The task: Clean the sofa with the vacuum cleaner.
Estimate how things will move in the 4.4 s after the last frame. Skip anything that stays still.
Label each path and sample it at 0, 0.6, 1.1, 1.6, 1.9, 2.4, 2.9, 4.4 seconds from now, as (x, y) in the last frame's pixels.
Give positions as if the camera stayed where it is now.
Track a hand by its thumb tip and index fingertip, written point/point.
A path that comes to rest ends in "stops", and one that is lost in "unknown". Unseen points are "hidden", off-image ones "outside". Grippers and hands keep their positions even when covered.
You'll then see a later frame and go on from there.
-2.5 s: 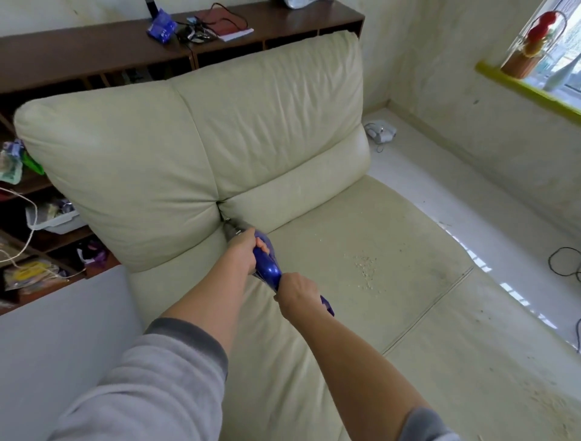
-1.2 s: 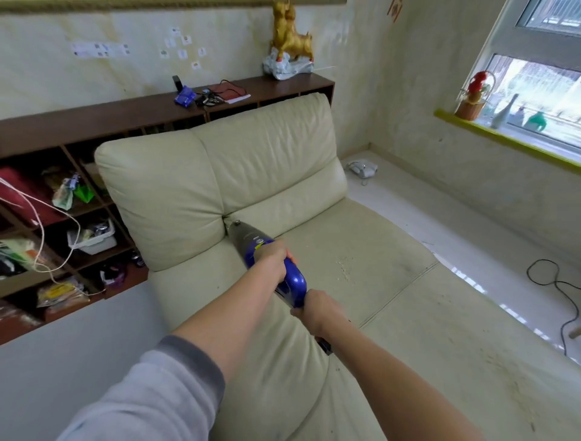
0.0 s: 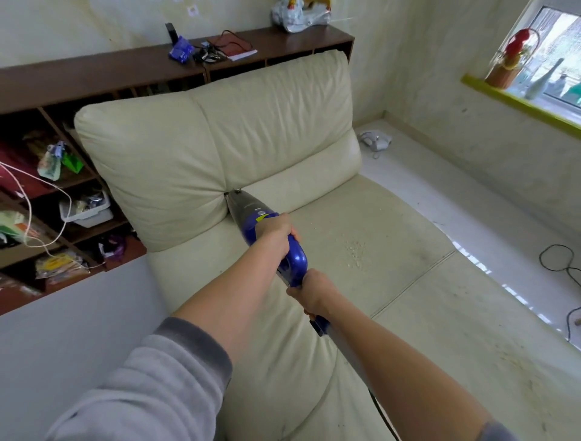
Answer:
blue and gray corded vacuum cleaner: (280, 248) (278, 245) (277, 267) (258, 238) (269, 242) (272, 236) (274, 243) (259, 320)
left hand: (285, 224)/(291, 230) (285, 227)/(289, 231) (283, 246)/(289, 251) (261, 218)/(260, 216) (270, 227)/(269, 224) (271, 224)/(272, 219) (275, 228)/(273, 224) (253, 308)/(245, 316)
right hand: (292, 288)/(302, 292) (290, 287)/(300, 290) (288, 308)/(299, 311) (265, 272)/(274, 273) (297, 276)/(294, 273) (298, 268)/(296, 265) (305, 275)/(302, 270) (318, 366)/(305, 347)

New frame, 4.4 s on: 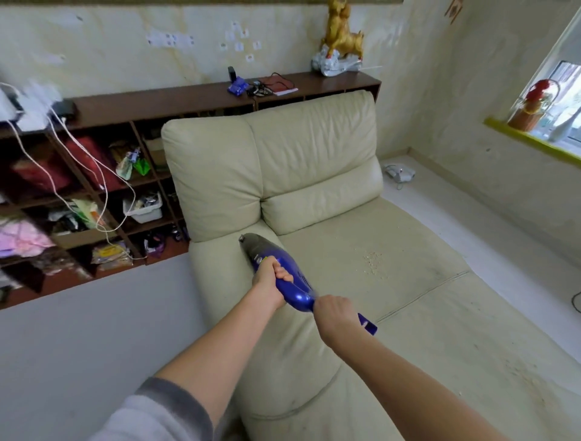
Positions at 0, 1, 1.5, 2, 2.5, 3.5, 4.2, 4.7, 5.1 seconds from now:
blue and gray corded vacuum cleaner: (286, 275) (217, 284) (221, 283) (256, 275) (289, 274) (236, 248) (191, 301) (146, 312) (151, 287)
left hand: (282, 267)/(277, 268) (207, 293)/(201, 295) (215, 302)/(211, 296) (250, 291)/(251, 286) (287, 265)/(287, 266) (259, 245)/(269, 245) (211, 286)/(211, 276) (133, 303)/(129, 322) (134, 286)/(156, 294)
right hand: (330, 316)/(320, 304) (251, 314)/(245, 273) (259, 299)/(240, 267) (300, 296)/(279, 262) (309, 325)/(303, 306) (207, 280)/(210, 285) (181, 359)/(186, 360) (173, 335)/(184, 311) (172, 311)/(179, 278)

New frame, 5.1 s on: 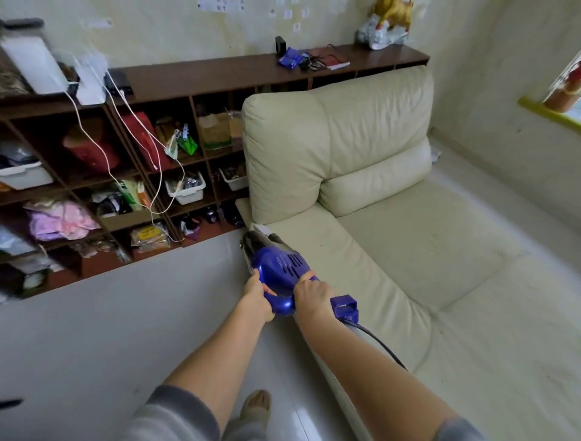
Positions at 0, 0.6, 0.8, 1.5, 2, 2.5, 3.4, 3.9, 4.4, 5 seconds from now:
blue and gray corded vacuum cleaner: (281, 273) (279, 246) (304, 260) (347, 283) (301, 247) (341, 265) (342, 248) (390, 266) (354, 245) (376, 249)
left hand: (262, 271)/(282, 279) (260, 247)/(277, 251) (283, 260)/(302, 263) (322, 285)/(329, 292) (281, 254)/(289, 258) (321, 268)/(327, 272) (319, 252)/(324, 258) (367, 268)/(373, 274) (331, 248)/(337, 253) (349, 249)/(357, 257)
right hand: (312, 297)/(312, 264) (312, 256)/(309, 239) (344, 276)/(336, 254) (395, 304)/(380, 266) (341, 259)/(329, 231) (391, 282)/(376, 251) (386, 263)/(372, 235) (441, 288)/(425, 261) (394, 263)/(382, 234) (424, 267)/(410, 243)

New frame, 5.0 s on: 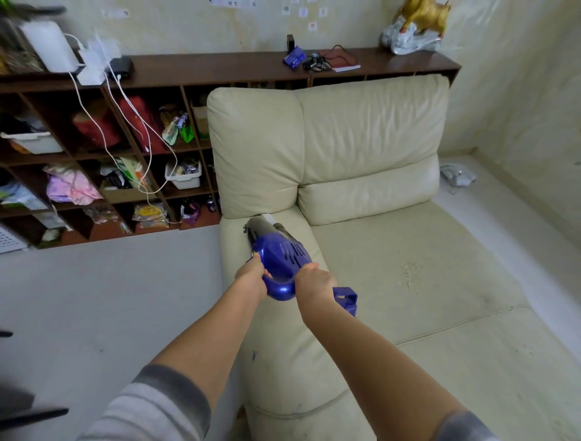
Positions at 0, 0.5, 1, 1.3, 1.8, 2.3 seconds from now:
blue and gray corded vacuum cleaner: (281, 258) (279, 241) (288, 228) (301, 242) (292, 223) (301, 228)
left hand: (261, 254)/(269, 263) (261, 237)/(267, 247) (270, 226)/(275, 234) (283, 238)/(287, 247) (276, 221)/(280, 229) (284, 226)/(286, 234)
right hand: (318, 287)/(315, 259) (306, 268)/(309, 244) (317, 251)/(315, 236) (332, 269)/(330, 254) (315, 242)/(318, 229) (329, 246)/(327, 239)

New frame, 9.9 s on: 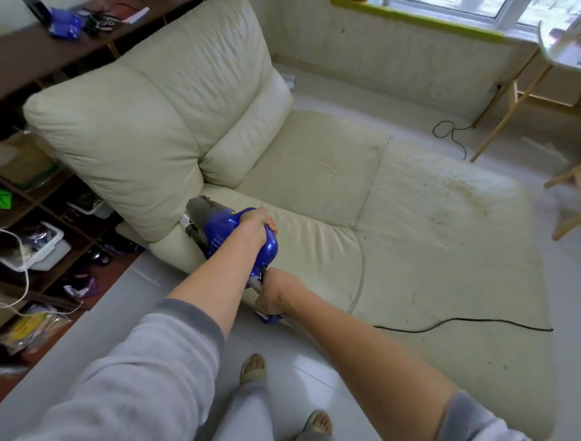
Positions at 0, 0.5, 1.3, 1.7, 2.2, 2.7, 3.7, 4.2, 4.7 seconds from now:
blue and gray corded vacuum cleaner: (236, 235) (257, 259) (225, 229) (237, 231) (220, 228) (231, 233) (237, 264) (200, 249) (197, 249)
left hand: (267, 215)/(266, 216) (284, 227)/(288, 231) (259, 217)/(254, 217) (264, 217)/(264, 216) (252, 215)/(248, 214) (261, 216)/(260, 217) (276, 250)/(272, 248) (238, 241)/(231, 240) (239, 239)/(231, 238)
right hand: (264, 299)/(267, 295) (280, 319)/(293, 324) (235, 277)/(241, 285) (256, 277)/(264, 285) (238, 272)/(245, 280) (254, 279)/(261, 284) (255, 316)/(259, 323) (207, 307)/(210, 309) (204, 300)/(211, 305)

